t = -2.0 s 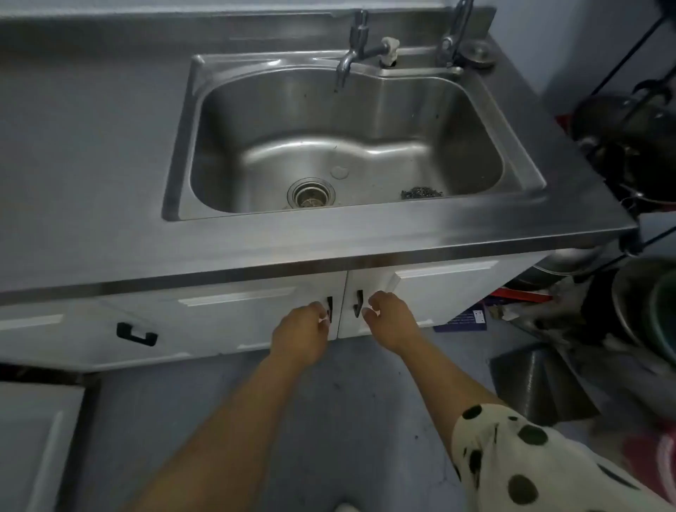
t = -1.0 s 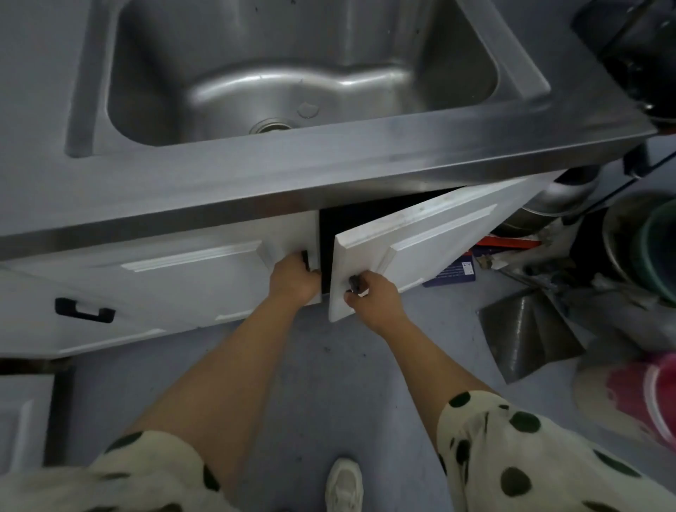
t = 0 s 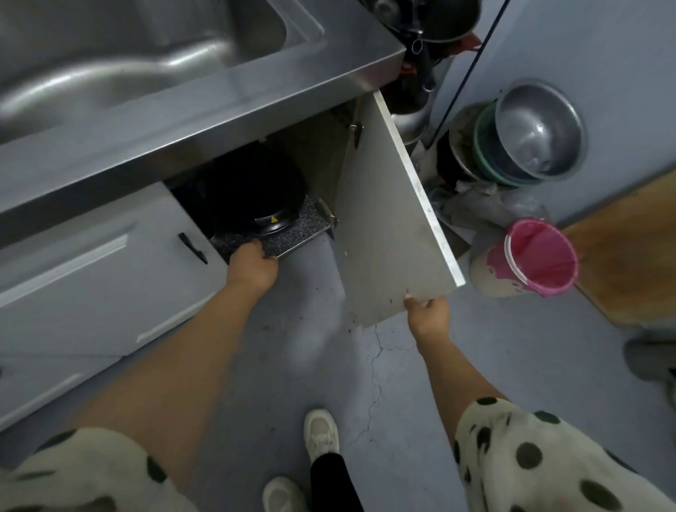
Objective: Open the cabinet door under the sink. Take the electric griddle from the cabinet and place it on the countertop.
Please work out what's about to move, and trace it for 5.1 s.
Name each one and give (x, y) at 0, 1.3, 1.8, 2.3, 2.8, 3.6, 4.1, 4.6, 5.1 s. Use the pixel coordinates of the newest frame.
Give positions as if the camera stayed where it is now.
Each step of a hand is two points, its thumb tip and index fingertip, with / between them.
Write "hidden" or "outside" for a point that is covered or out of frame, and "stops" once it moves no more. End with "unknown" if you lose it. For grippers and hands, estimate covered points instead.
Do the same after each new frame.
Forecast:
white cabinet door with black handle: (389, 222) (413, 190) stops
white cabinet door with black handle: (95, 280) (95, 280) (95, 280) (89, 308) (69, 388) outside outside stops
left hand: (269, 258)/(266, 262) (213, 251)/(223, 255) (165, 267)/(150, 260) (149, 316)/(134, 305) (97, 457)/(124, 448) outside outside (89, 325)/(99, 342) (197, 248)/(200, 264)
right hand: (406, 295)/(418, 287) (269, 223)/(256, 219) (188, 198)/(175, 202) (212, 258)/(182, 251) (201, 421)/(173, 425) (144, 511)/(125, 511) (121, 441)/(107, 438) (197, 291)/(187, 294) (268, 231)/(256, 229)

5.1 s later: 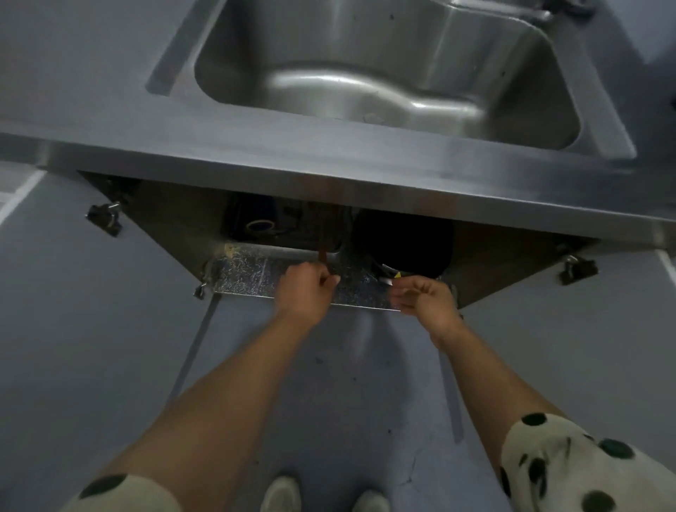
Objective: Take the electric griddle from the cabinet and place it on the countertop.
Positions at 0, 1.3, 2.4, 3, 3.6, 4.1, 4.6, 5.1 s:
black round electric griddle: (404, 245) (401, 245) (406, 245) (406, 244) (403, 247) (409, 250) (415, 265) (417, 320)
left hand: (336, 274)/(328, 290) (372, 251)/(364, 250) (377, 231)/(374, 233) (365, 242)/(366, 240) (360, 247)/(354, 245) (365, 253)/(362, 251) (360, 264)/(361, 261) (341, 324)/(340, 317)
right hand: (406, 301)/(394, 289) (420, 264)/(433, 257) (399, 255)/(396, 252) (413, 277)/(435, 277) (410, 283)/(408, 277) (420, 286)/(416, 279) (432, 311)/(429, 303) (446, 394)/(434, 373)

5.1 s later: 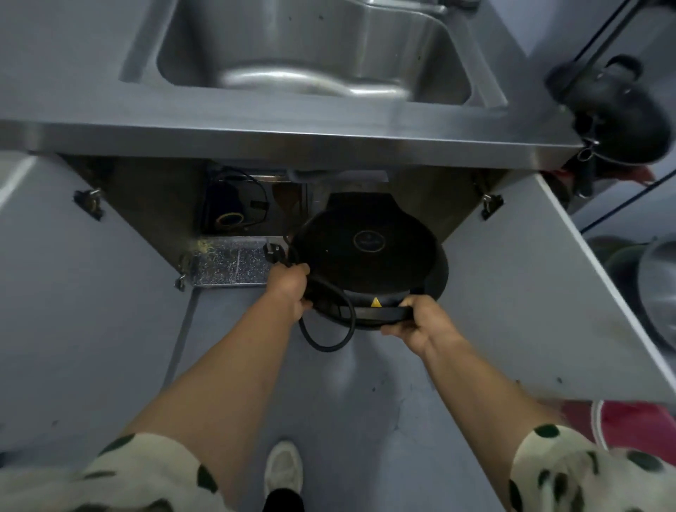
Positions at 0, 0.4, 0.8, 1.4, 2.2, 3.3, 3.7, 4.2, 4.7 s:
black round electric griddle: (370, 257) (404, 345) outside hidden outside outside outside outside outside
left hand: (307, 269)/(307, 267) (293, 388)/(288, 370) unknown
right hand: (400, 311)/(390, 299) (465, 472)/(452, 446) unknown

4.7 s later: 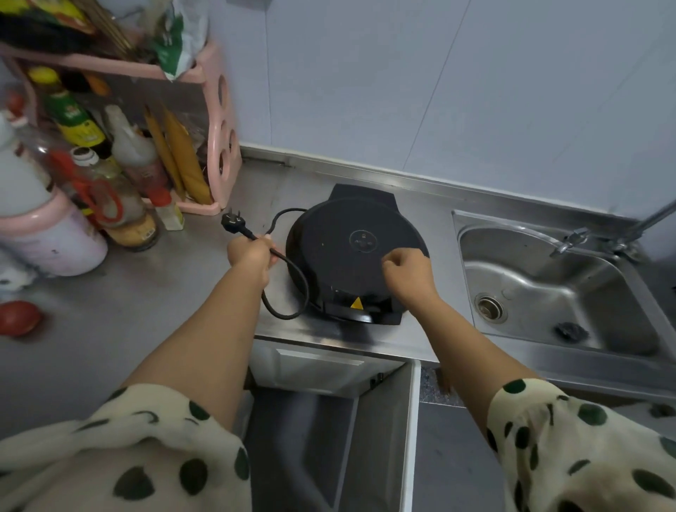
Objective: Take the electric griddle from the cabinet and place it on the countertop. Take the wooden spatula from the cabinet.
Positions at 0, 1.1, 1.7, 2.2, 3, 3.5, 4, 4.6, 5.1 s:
wooden spatula: (446, 368) (446, 368) (446, 368) (446, 368) (446, 368) (446, 368) (446, 368) (445, 361) (469, 369)
left hand: (269, 240)/(268, 237) (231, 275)/(223, 270) (237, 240)/(238, 236) (381, 263)/(380, 284) (538, 406)/(534, 428) (495, 400)/(496, 418) (448, 386)/(448, 400) (435, 374)/(433, 385) (460, 384)/(458, 397)
right hand: (391, 264)/(382, 273) (297, 242)/(282, 242) (313, 241)/(297, 240) (445, 297)/(428, 294) (593, 427)/(576, 421) (531, 410)/(522, 406) (466, 398)/(469, 401) (444, 377)/(444, 382) (470, 381)/(473, 389)

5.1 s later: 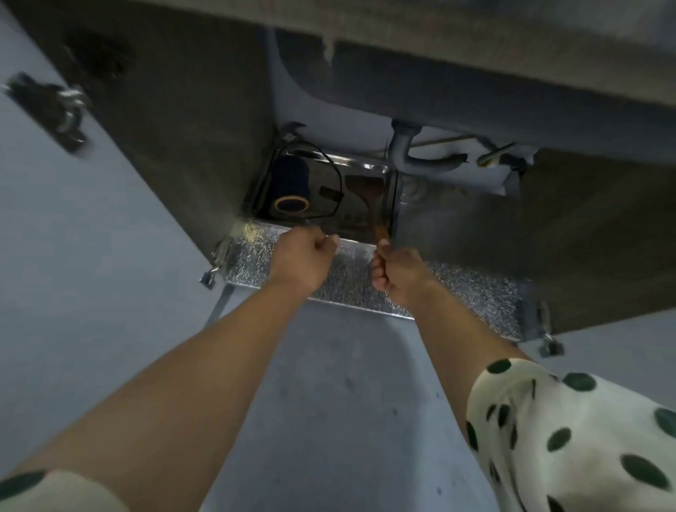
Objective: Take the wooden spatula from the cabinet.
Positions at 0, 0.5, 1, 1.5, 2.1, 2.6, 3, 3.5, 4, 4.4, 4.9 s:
white cabinet door with black handle: (84, 253) (84, 253) (84, 253) (183, 285) (203, 287) (268, 262) (263, 252) (261, 237) (252, 234) (267, 231) (267, 231)
wooden spatula: (375, 216) (410, 154) hidden hidden hidden hidden hidden hidden hidden hidden hidden
left hand: (334, 232)/(324, 257) (278, 178)/(244, 255) unknown
right hand: (381, 246)/(378, 256) (401, 267)/(416, 262) unknown

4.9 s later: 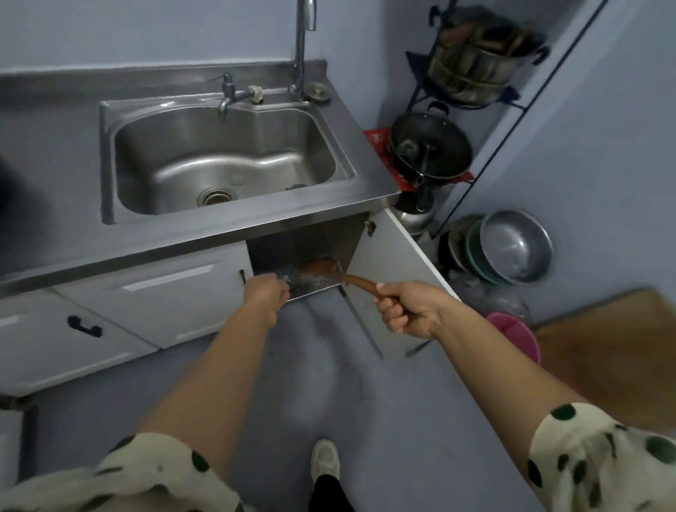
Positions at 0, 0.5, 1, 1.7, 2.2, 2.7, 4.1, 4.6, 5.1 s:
white cabinet door with black handle: (393, 269) (393, 269) (402, 276) (388, 273) (355, 266) (329, 269) (312, 257) (308, 266) (308, 266)
wooden spatula: (351, 280) (505, 255) (527, 242) (491, 228) (407, 171) (320, 165) (285, 164) (257, 143) (121, 139)
left hand: (281, 287)/(282, 279) (440, 291)/(438, 281) (473, 284)/(478, 275) (428, 316)/(425, 311) (335, 308)/(342, 290) (292, 298)/(305, 287) (268, 267)/(276, 249) (254, 245)/(256, 242) (120, 241)/(123, 255)
right hand: (378, 289)/(380, 297) (536, 286)/(539, 299) (548, 274)/(549, 283) (510, 259)/(508, 266) (429, 219)/(423, 227) (353, 202)/(349, 210) (319, 192)/(317, 200) (298, 175)/(297, 185) (194, 187)/(197, 201)

